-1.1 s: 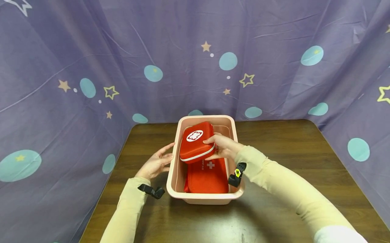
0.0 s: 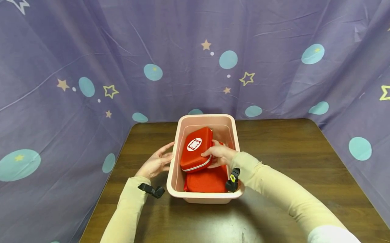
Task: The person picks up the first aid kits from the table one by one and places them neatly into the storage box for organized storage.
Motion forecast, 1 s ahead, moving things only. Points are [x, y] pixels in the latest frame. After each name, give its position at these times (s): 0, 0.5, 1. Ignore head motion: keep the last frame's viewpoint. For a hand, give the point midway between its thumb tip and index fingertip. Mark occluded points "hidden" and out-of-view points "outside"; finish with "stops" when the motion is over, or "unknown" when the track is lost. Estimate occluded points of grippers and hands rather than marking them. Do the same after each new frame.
right hand: [202, 147] [204, 146] [210, 141]

